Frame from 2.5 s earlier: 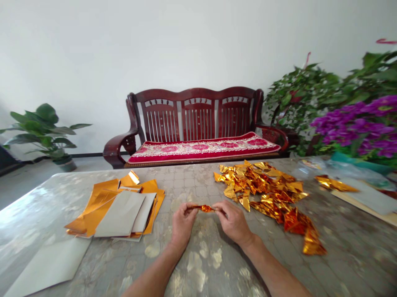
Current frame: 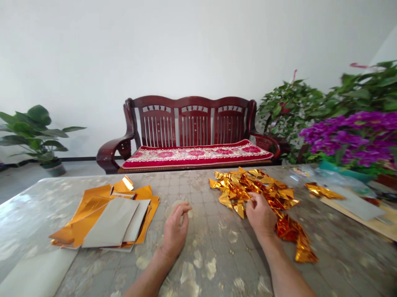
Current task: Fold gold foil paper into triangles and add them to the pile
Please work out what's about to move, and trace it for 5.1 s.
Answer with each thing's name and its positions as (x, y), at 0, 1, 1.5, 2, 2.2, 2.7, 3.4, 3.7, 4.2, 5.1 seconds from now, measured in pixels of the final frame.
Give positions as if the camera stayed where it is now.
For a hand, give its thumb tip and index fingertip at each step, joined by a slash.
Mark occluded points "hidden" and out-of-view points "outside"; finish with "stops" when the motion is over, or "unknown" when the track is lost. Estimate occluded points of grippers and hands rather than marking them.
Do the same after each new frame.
small gold foil sheet with white back: (107, 222) (110, 214) (111, 211) (171, 223) (186, 222) (199, 210) (196, 211) stops
left hand: (185, 214)/(191, 211) (118, 215)/(117, 213) (116, 215)/(115, 213) (163, 213)/(166, 214) (178, 215)/(181, 216) (192, 234)/(196, 220) (189, 222)/(192, 227) (188, 223)/(189, 228) (185, 225)/(184, 233) (183, 225)/(182, 230)
right hand: (252, 200)/(249, 194) (228, 210)/(221, 211) (226, 213)/(219, 215) (212, 229)/(198, 212) (202, 231)/(189, 221) (209, 217)/(204, 218) (208, 221)/(207, 225) (207, 220)/(209, 227) (206, 219)/(210, 226) (208, 219)/(213, 226)

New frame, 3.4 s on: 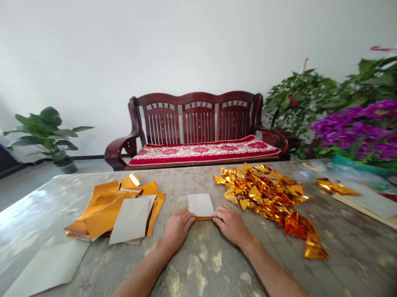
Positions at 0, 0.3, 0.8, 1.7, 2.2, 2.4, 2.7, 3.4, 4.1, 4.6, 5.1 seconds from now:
small gold foil sheet with white back: (200, 206) (200, 207) (199, 207) (201, 208) (201, 208) (201, 208) (201, 209) (200, 208) (200, 208) (184, 224) (188, 226)
left hand: (194, 217)/(197, 222) (193, 218)/(194, 222) (190, 220)/(189, 227) (188, 219)/(187, 225) (188, 220)/(187, 224) (188, 220)/(187, 224) (189, 221)/(187, 224) (200, 232)/(204, 226) (194, 234)/(200, 228) (203, 236)/(204, 236) (197, 226)/(199, 234)
right hand: (213, 216)/(212, 220) (212, 215)/(214, 222) (211, 214)/(215, 220) (213, 214)/(218, 221) (213, 214)/(218, 220) (213, 214)/(218, 220) (212, 214)/(218, 219) (213, 213)/(218, 218) (213, 215)/(217, 209) (217, 210)/(216, 213) (206, 229)/(203, 228)

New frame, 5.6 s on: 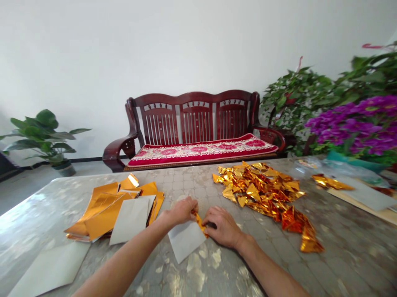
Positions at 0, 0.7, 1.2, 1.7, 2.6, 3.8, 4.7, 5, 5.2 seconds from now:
small gold foil sheet with white back: (187, 237) (205, 198) (202, 205) (201, 206) (201, 207) (201, 205) (202, 206) (200, 205) (200, 204)
left hand: (193, 219)/(196, 212) (196, 205)/(196, 210) (197, 216)/(198, 219) (194, 213)/(194, 218) (191, 215)/(190, 219) (199, 226)/(202, 225) (191, 217)/(193, 216) (189, 210)/(184, 205) (190, 209)/(184, 207)
right hand: (207, 228)/(203, 225) (220, 206)/(213, 202) (210, 217)/(210, 218) (210, 211)/(210, 215) (211, 212)/(211, 215) (207, 217)/(204, 219) (209, 221)/(209, 226) (204, 225)/(203, 228) (204, 224)/(203, 228)

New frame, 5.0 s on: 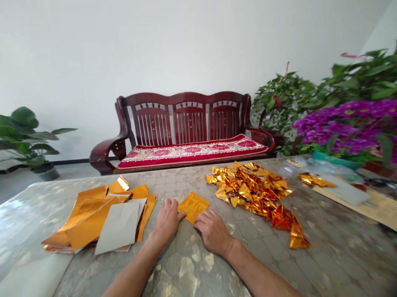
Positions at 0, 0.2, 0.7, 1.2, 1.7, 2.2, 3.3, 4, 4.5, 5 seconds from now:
small gold foil sheet with white back: (193, 206) (193, 205) (186, 195) (189, 208) stops
left hand: (182, 212)/(177, 207) (183, 211)/(177, 209) (180, 208)/(185, 210) (192, 219)/(195, 221) stops
right hand: (197, 226)/(196, 230) (197, 226)/(196, 230) (206, 219)/(199, 220) (204, 217)/(204, 220) (218, 209)/(210, 206) (265, 172)/(264, 168) (238, 184)/(233, 185) (238, 196)/(232, 191) (242, 198)/(233, 192) (240, 196)/(236, 196)

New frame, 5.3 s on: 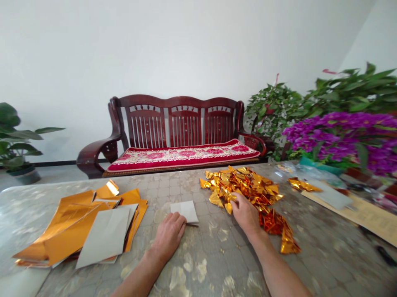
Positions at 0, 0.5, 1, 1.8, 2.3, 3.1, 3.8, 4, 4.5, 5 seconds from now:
small gold foil sheet with white back: (185, 212) (185, 211) (188, 213) (188, 213) (188, 213) (188, 213) (188, 213) (188, 214) (193, 217) (192, 226)
left hand: (184, 222)/(185, 226) (185, 223)/(187, 226) (183, 223)/(186, 225) (180, 219)/(175, 226) (180, 218)/(175, 223) (179, 220)/(177, 216) (182, 234)/(188, 228) (178, 238)/(185, 226) (178, 225)/(184, 216) (184, 220)/(190, 213)
right hand: (234, 200)/(231, 195) (220, 209)/(215, 204) (198, 222)/(197, 225) (198, 216)/(202, 221) (199, 215)/(202, 220) (199, 216)/(203, 219) (199, 225)/(196, 225) (203, 223)/(200, 225) (196, 237)/(195, 242) (196, 231)/(189, 234)

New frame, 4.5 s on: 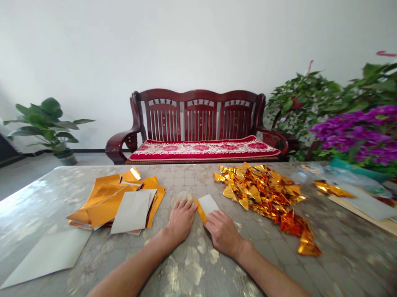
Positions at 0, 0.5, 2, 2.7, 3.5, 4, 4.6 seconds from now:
small gold foil sheet with white back: (207, 207) (206, 215) (203, 218) (204, 216) (205, 215) (205, 213) (207, 207)
left hand: (192, 212)/(198, 205) (198, 209)/(204, 203) (197, 208)/(200, 208) (200, 213)/(206, 209) (199, 231)/(205, 217) (201, 227)/(203, 217) (200, 210)/(201, 213)
right hand: (209, 226)/(208, 230) (210, 220)/(202, 222) (213, 213)/(206, 209) (215, 214)/(210, 213) (217, 217)/(216, 219) (216, 218)/(215, 219) (216, 204)/(215, 208)

